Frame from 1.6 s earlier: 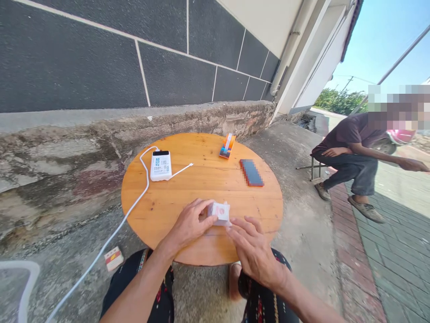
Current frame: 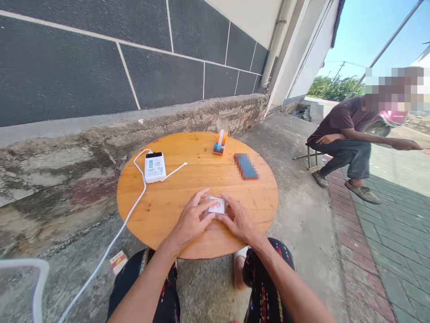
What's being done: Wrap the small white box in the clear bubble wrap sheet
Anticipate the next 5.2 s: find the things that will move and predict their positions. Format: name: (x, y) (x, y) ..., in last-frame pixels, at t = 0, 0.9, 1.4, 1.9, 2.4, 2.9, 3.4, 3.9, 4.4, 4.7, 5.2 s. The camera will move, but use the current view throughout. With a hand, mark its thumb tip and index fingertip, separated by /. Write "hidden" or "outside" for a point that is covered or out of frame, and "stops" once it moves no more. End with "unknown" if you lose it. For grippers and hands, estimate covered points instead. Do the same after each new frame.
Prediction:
left hand: (213, 213)/(218, 199) (210, 211)/(217, 198) (210, 212)/(218, 198) (209, 212)/(217, 197) (209, 212)/(218, 197) (209, 212)/(218, 198) (209, 212)/(216, 197) (208, 213)/(213, 193) (204, 214)/(210, 193) (207, 218)/(210, 190) (206, 215)/(207, 190)
right hand: (220, 215)/(222, 195) (221, 215)/(223, 194) (222, 217)/(223, 195) (222, 216)/(223, 195) (222, 215)/(224, 194) (222, 215)/(224, 194) (222, 217)/(224, 194) (224, 216)/(227, 192) (225, 214)/(229, 190) (224, 214)/(227, 191) (221, 218)/(224, 193)

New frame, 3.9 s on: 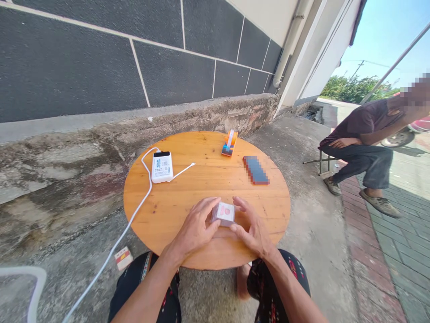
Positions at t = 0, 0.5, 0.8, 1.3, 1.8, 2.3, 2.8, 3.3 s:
right hand: (233, 224)/(236, 198) (234, 222)/(238, 196) (232, 222)/(236, 196) (228, 226)/(232, 199) (227, 226)/(231, 198) (232, 222)/(238, 195) (242, 213)/(239, 210) (242, 212)/(241, 217)

